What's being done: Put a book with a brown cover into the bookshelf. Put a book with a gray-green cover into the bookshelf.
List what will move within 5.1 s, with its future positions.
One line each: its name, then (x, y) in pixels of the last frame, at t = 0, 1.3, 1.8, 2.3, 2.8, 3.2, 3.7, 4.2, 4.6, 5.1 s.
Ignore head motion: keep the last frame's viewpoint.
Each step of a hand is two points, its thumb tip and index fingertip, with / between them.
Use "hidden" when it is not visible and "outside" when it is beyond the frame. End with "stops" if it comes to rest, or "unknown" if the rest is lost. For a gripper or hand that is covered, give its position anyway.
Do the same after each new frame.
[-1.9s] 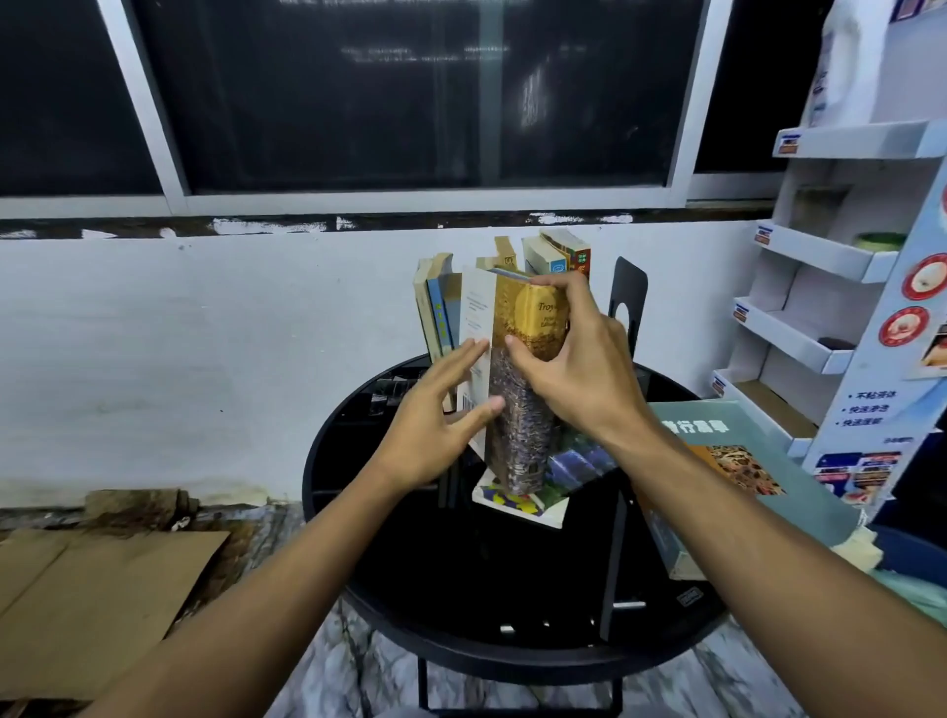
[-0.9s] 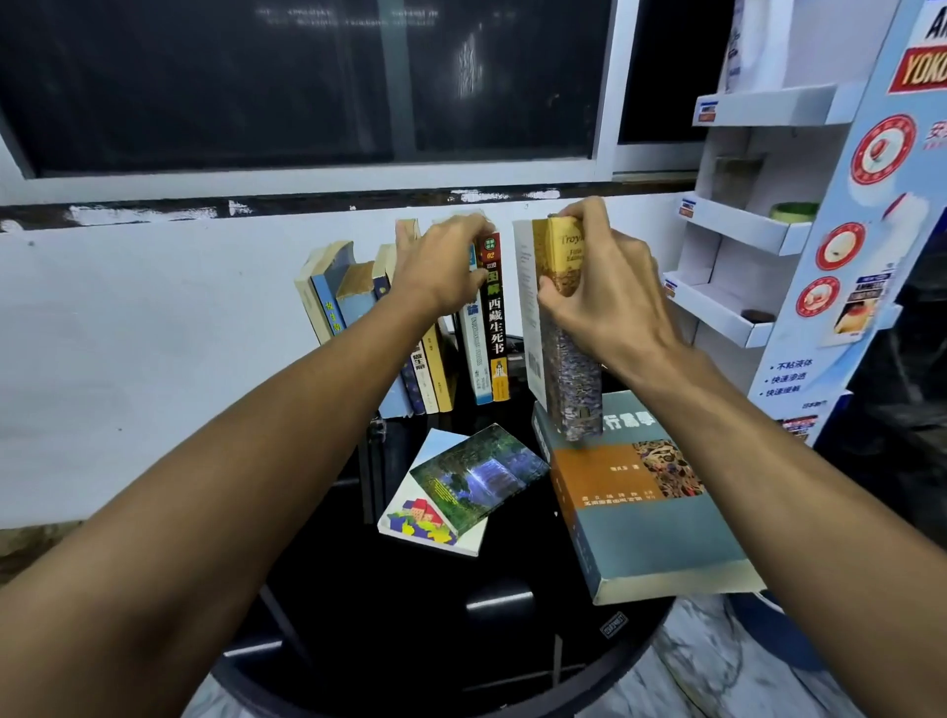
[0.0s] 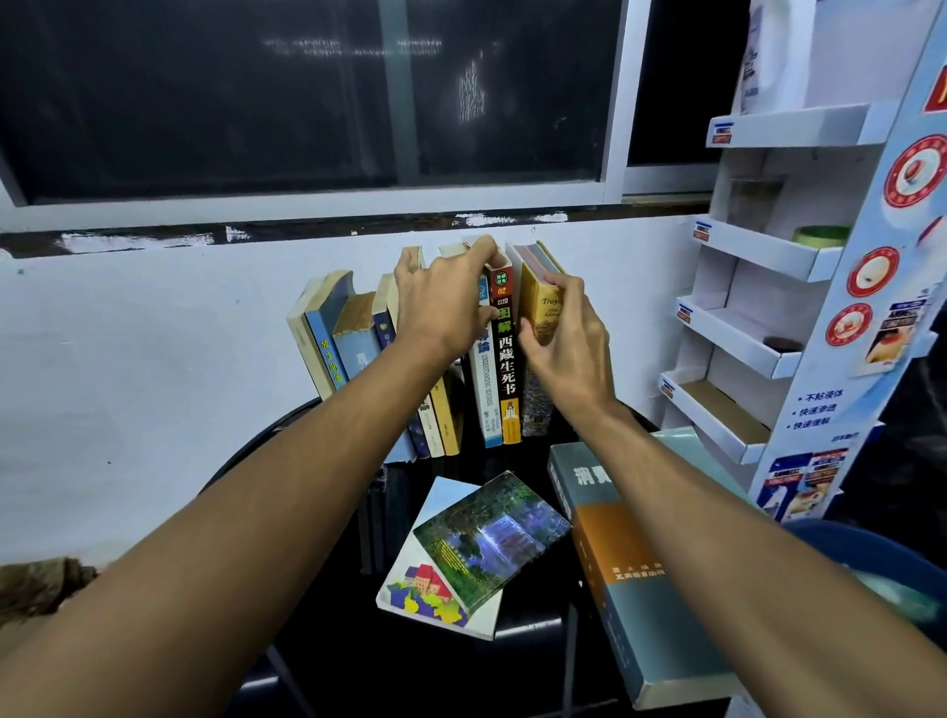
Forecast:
brown-cover book: (537, 333) (538, 361) stops
thick gray-green book with orange band: (644, 560) (644, 560) (644, 560) (737, 587) (725, 577) (732, 575) (772, 520) (761, 459) (772, 471) (836, 535)
yellow book with black spine: (506, 352) (525, 355) (619, 369) stops
left hand: (498, 302)/(494, 257) (499, 304)/(494, 263) (555, 348)/(552, 298) (608, 491)/(587, 441) (625, 510)/(594, 464) (640, 531)/(582, 458) (613, 460)/(597, 370) (617, 440)/(621, 370) (617, 456)/(586, 354) (697, 512)/(663, 384)
right hand: (524, 321)/(552, 281) (536, 344)/(521, 275) (589, 376)/(582, 311) (692, 496)/(686, 441) (692, 518)/(689, 464) (699, 509)/(698, 447) (740, 461)/(744, 364) (719, 429)/(758, 351) (694, 407)/(719, 317) (682, 404)/(728, 328)

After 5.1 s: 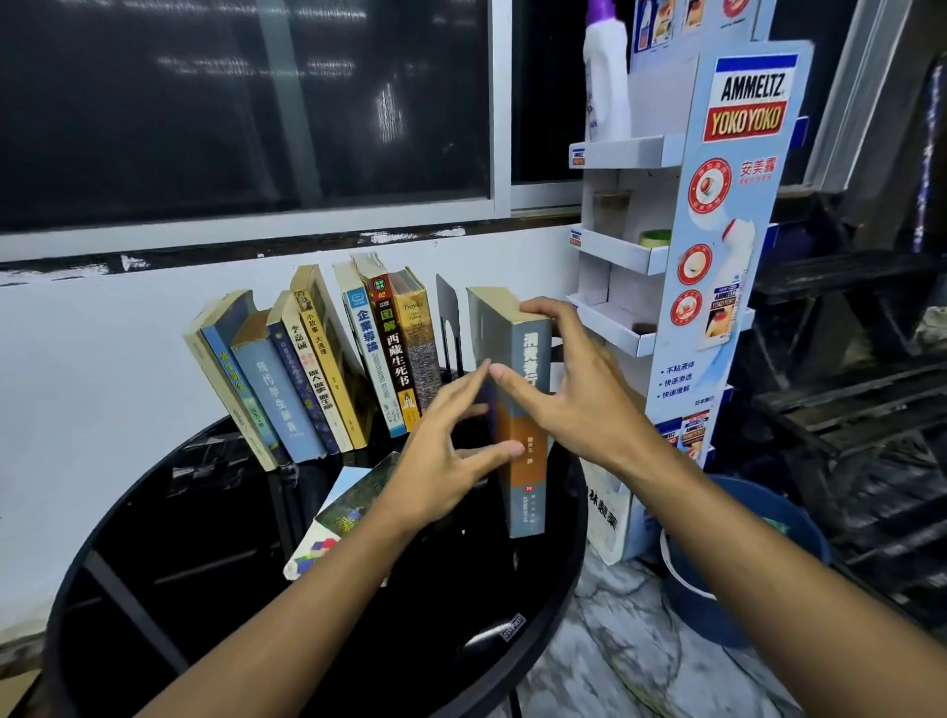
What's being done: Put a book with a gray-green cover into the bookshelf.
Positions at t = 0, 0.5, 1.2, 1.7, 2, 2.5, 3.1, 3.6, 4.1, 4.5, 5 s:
thick gray-green book with orange band: (515, 415) (524, 410) (495, 366) (468, 323) (457, 314) (428, 302) (432, 301) (404, 219) (403, 180) (434, 209) (423, 285)
left hand: (525, 449)/(495, 356) (485, 413)/(465, 343) (418, 336)/(409, 280) (410, 335)/(399, 276) (406, 337)/(397, 280) (404, 339)/(392, 284) stops
right hand: (497, 366)/(525, 308) (505, 346)/(527, 300) (485, 290)/(508, 246) (437, 239)/(457, 201) (418, 239)/(432, 199) (401, 231)/(422, 191) (396, 238)/(414, 197) (382, 132)/(403, 82) (415, 93)/(454, 66) (451, 132)/(487, 113) (422, 229)/(445, 199)

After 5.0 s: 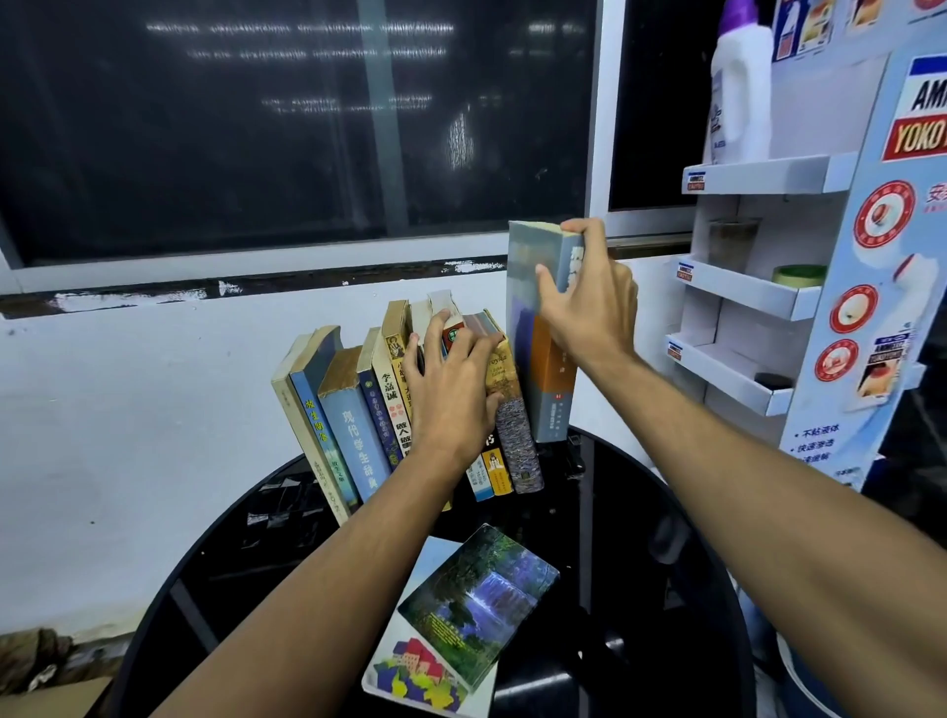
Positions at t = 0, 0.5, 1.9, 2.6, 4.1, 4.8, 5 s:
thick gray-green book with orange band: (543, 338) (540, 385) (577, 408) (454, 491) stops
yellow book with black spine: (494, 459) (494, 459) (494, 459) (494, 459) (473, 412) (447, 486) (425, 511)
left hand: (505, 390)/(495, 329) (503, 389)/(497, 329) (512, 389)/(514, 328) (463, 390)/(441, 308) (404, 378)/(392, 315) (403, 375)/(384, 329) (401, 375)/(381, 329)
right hand: (541, 269)/(571, 234) (534, 343)/(558, 308) (548, 380)/(547, 307) (473, 375)/(483, 296) (484, 365)/(503, 334) (509, 303)/(544, 237) (465, 321)/(489, 262)

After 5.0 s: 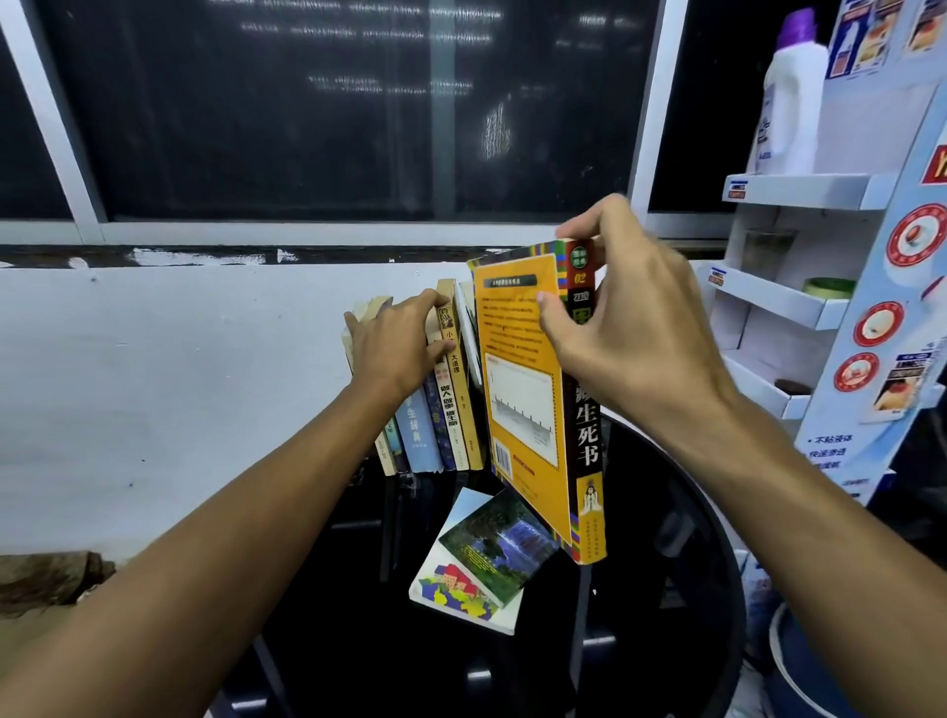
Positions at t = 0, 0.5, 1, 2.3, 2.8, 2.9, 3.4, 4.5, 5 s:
yellow book with black spine: (540, 397) (492, 385) (475, 381) (449, 368) (467, 374) (470, 379) (472, 370) (466, 261) (463, 219)
right hand: (539, 290)/(565, 243) (478, 265)/(492, 214) (484, 263)/(501, 223) (465, 287)/(479, 256) (468, 317)/(478, 290) (466, 325)/(478, 296) (462, 374)/(473, 314) (486, 229)/(530, 162) (485, 177)/(539, 105)

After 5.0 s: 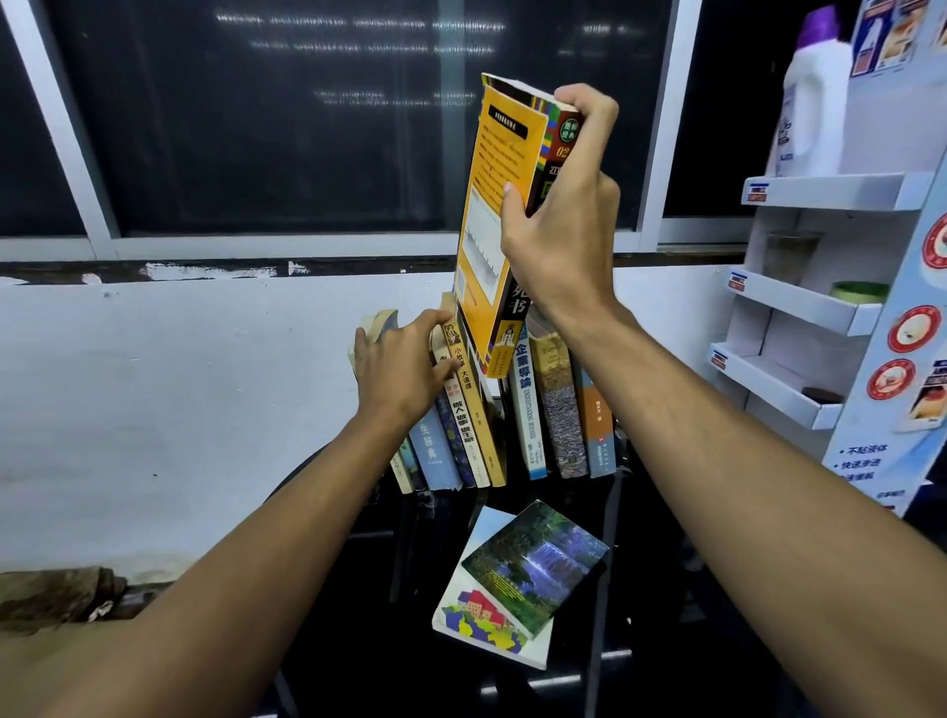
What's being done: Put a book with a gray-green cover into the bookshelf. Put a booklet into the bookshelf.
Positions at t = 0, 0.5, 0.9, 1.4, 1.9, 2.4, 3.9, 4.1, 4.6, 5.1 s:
yellow book with black spine: (503, 229) (497, 264) (490, 327) (486, 363) (495, 386) (505, 406) (504, 399) stops
green booklet with waterfall cover: (534, 565) (534, 565) (534, 565) (534, 565) (534, 565) (534, 565) (534, 565) (534, 565) (534, 565) (563, 556)
left hand: (459, 354)/(442, 309) (461, 354)/(442, 309) (459, 354)/(442, 306) (459, 352)/(444, 307) (462, 353)/(445, 308) (463, 352)/(447, 306) (473, 345)/(463, 314) (474, 348)/(465, 311) (534, 480)/(529, 429) (580, 613)/(564, 538)
right hand: (509, 184)/(566, 107) (501, 220)/(547, 151) (484, 293)/(511, 232) (475, 350)/(487, 291) (483, 364)/(497, 306) (487, 372)/(479, 309) (484, 335)/(476, 301) (489, 340)/(479, 295) (570, 497)/(566, 444) (586, 584)/(586, 530)

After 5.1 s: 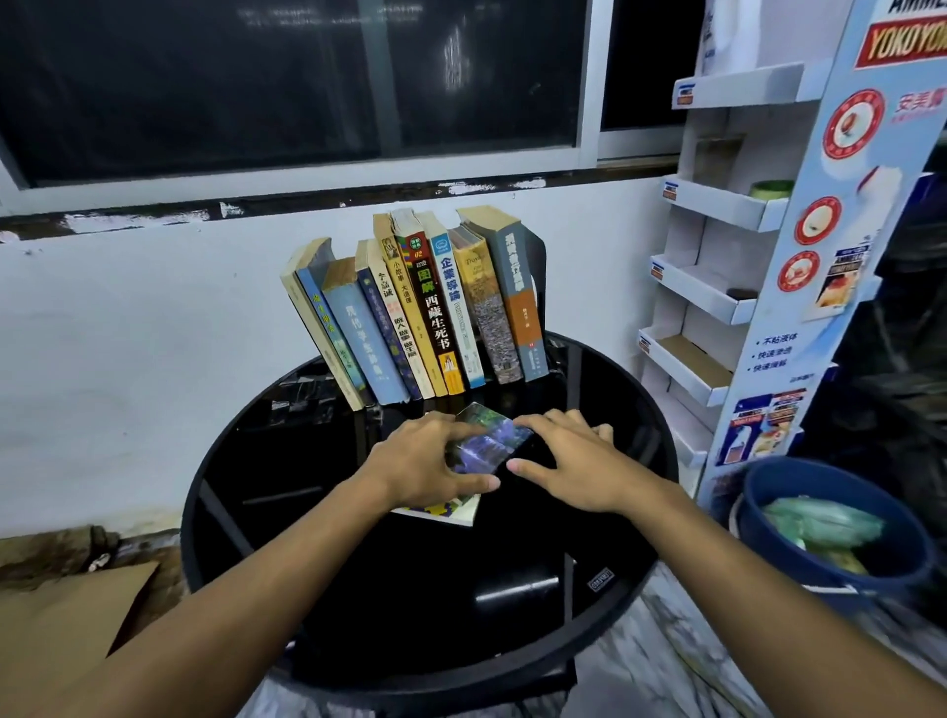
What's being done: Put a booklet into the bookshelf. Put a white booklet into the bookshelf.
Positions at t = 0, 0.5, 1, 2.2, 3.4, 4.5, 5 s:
green booklet with waterfall cover: (488, 440) (490, 415) (537, 361) (556, 295) (534, 327) stops
white booklet with colorful houses: (448, 508) (448, 508) (448, 508) (448, 508) (448, 508) (448, 508) (453, 468)
left hand: (500, 480)/(493, 427) (507, 452)/(487, 397) (510, 317)/(487, 260) (519, 250)/(509, 221) (515, 250)/(498, 220) (465, 365)/(456, 321) (463, 482)/(437, 431)
right hand: (508, 459)/(512, 419) (509, 404)/(520, 380) (561, 334)/(567, 315) (569, 273)/(566, 252) (538, 318)/(530, 292) (503, 382)/(508, 350) (473, 457)/(489, 411)

